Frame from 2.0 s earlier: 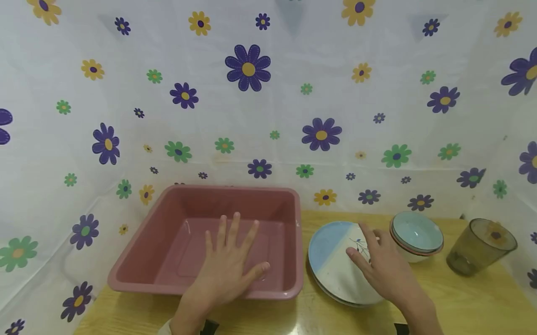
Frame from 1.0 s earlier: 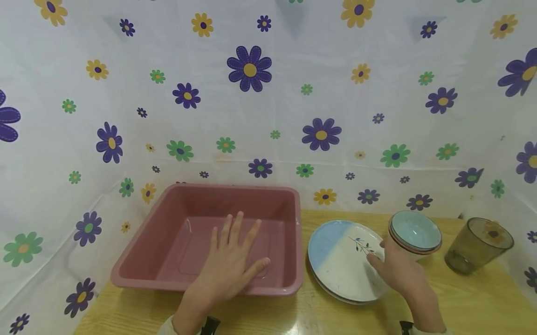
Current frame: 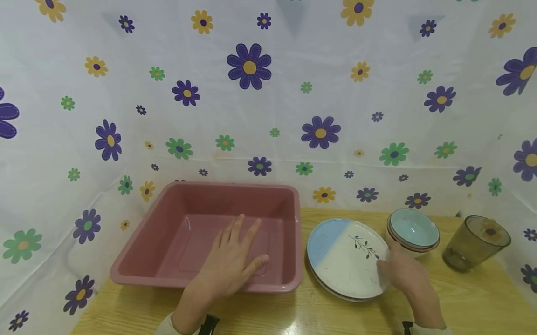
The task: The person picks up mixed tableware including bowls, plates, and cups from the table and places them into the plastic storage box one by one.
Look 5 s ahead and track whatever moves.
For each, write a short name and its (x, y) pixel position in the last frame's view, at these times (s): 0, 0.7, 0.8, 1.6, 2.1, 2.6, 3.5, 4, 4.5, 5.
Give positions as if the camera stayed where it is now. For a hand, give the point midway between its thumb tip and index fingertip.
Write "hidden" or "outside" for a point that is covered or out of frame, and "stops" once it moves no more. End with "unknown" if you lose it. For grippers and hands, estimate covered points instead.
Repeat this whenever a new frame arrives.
blue and white plate with leaf pattern: (348, 258) (350, 258) (350, 258) (351, 258) (354, 259) (357, 259) (356, 251) (356, 250) (358, 249) (361, 246)
right hand: (371, 249) (375, 250) (375, 251) (376, 253) (378, 259) (381, 255) (384, 234) (385, 231) (388, 230) (392, 229)

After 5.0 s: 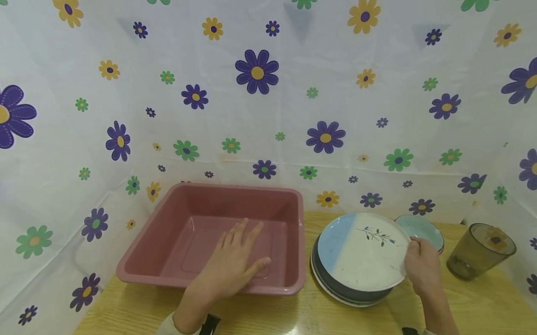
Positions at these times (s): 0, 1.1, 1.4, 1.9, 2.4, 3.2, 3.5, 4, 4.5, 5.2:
blue and white plate with leaf pattern: (364, 251) (369, 246) (368, 246) (365, 247) (363, 248) (357, 254) (354, 257) (348, 262) (342, 264) (337, 266)
left hand: (257, 235) (258, 236) (259, 236) (260, 237) (261, 238) (267, 237) (269, 233) (272, 233) (275, 236) (276, 242)
right hand: (396, 234) (402, 231) (399, 231) (396, 230) (394, 229) (388, 226) (384, 226) (378, 225) (372, 226) (368, 226)

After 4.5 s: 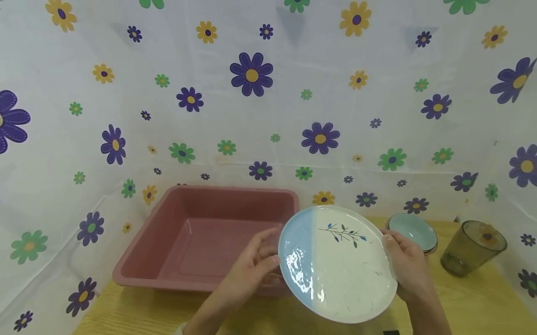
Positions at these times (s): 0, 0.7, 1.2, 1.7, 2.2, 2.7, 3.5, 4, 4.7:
blue and white plate with leaf pattern: (338, 263) (333, 265) (331, 266) (329, 269) (327, 271) (323, 269) (318, 263) (297, 245) (262, 222)
left hand: (271, 237) (273, 243) (272, 243) (273, 240) (272, 241) (267, 240) (262, 236) (244, 225) (212, 214)
right hand: (367, 225) (363, 225) (364, 225) (361, 226) (358, 227) (353, 227) (351, 227) (352, 228) (349, 231)

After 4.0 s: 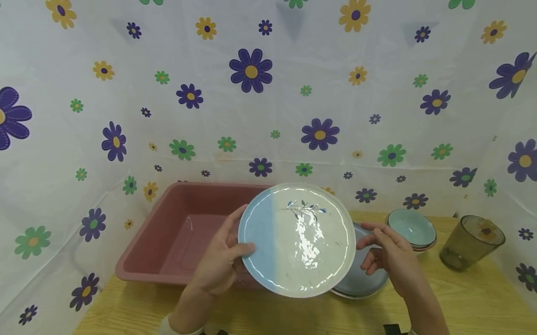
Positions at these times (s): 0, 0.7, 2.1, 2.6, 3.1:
blue and white plate with leaf pattern: (297, 240) (262, 217) (208, 203) (205, 206) (203, 211)
left hand: (245, 221) (213, 209) (169, 198) stops
right hand: (351, 223) (348, 226) (346, 229) (346, 231) (346, 236)

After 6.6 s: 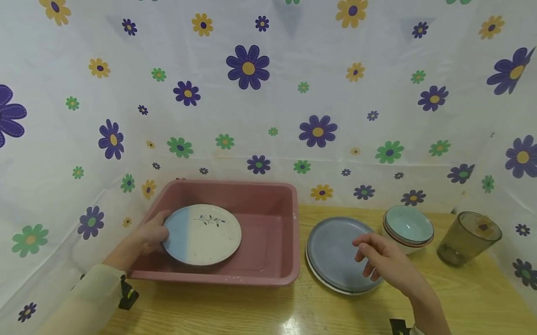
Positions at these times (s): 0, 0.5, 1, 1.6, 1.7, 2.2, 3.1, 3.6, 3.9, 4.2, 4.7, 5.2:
left hand: (168, 221) (167, 226) (165, 233) (165, 236) (165, 236) (167, 238) (169, 241) unknown

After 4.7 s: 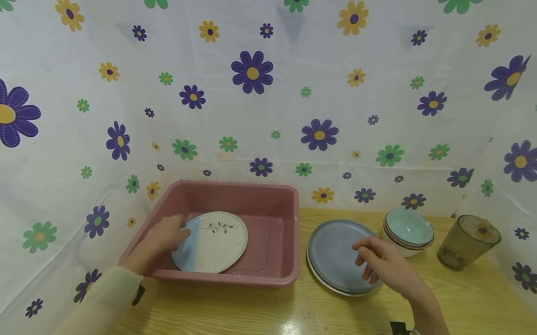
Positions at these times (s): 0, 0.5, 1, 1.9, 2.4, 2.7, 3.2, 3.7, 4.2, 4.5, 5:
left hand: (185, 226) (190, 218) (204, 217) (217, 223) stops
right hand: (341, 243) (340, 243) (340, 244) (345, 245) (348, 250) (353, 252) (354, 255) (354, 257) (365, 259) stops

